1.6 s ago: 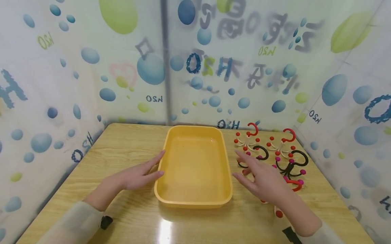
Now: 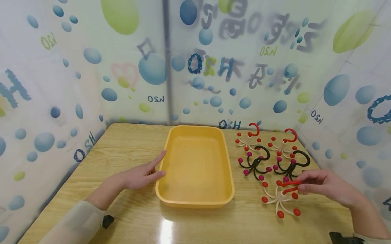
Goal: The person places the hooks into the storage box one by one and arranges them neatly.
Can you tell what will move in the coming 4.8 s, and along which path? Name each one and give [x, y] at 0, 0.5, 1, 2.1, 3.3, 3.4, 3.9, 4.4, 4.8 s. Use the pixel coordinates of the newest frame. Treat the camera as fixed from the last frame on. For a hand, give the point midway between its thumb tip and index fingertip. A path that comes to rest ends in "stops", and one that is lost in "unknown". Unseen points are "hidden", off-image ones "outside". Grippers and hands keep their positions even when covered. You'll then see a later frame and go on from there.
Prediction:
cream claw hanger with red hook: [280, 197] [282, 198] [272, 190] [232, 160] [194, 141] [193, 142] [188, 142] stops
right hand: [295, 185] [294, 184] [284, 176] [238, 143] [195, 127] [193, 127] [189, 128] stops

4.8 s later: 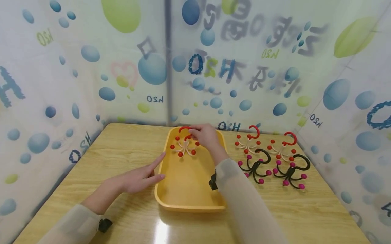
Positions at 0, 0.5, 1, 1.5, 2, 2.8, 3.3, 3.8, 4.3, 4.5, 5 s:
right hand: [186, 130] [185, 130] [189, 127] [202, 130] [216, 135] [264, 144] [262, 153] [262, 156] [262, 156] [262, 156] [263, 149]

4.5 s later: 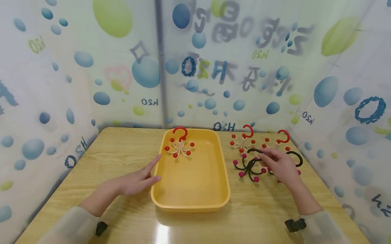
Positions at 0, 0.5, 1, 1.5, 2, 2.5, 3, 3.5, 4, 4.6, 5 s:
black claw hanger with magenta tips: [250, 164] [249, 160] [241, 147] [217, 139] [205, 139] [204, 143] stops
right hand: [256, 154] [256, 147] [246, 133] [223, 125] [209, 126] [205, 130] [205, 131] [204, 131] [204, 131] [212, 134] [231, 146]

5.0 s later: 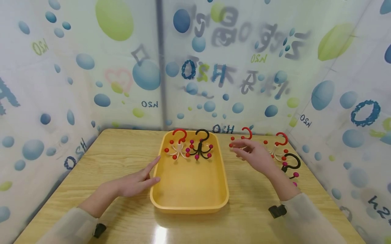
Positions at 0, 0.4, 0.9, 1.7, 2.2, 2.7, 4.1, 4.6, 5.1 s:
black claw hanger with magenta tips: [285, 169] [285, 169] [285, 169] [284, 170] [283, 170] [283, 170] [248, 158] [228, 153] [205, 148]
right hand: [230, 147] [257, 147] [288, 151] [293, 159] [292, 159] [293, 159] [260, 144] [237, 137] [212, 134]

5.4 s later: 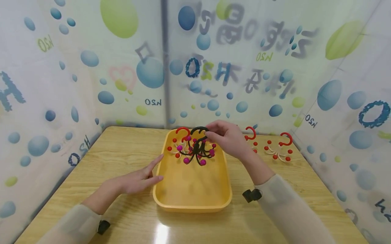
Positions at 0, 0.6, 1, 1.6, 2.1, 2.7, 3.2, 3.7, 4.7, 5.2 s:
black claw hanger with magenta tips: [196, 147] [184, 151] [183, 155] [183, 159] stops
right hand: [202, 133] [188, 138] [185, 142] [186, 147] [184, 148] [184, 147] [190, 145] [221, 152] [251, 158] [272, 145]

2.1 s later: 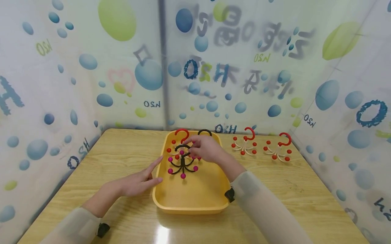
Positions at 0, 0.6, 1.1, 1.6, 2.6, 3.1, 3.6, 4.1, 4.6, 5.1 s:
right hand: [184, 149] [183, 149] [189, 147] [220, 153] [250, 159] [271, 146] [287, 134] [285, 136] stops

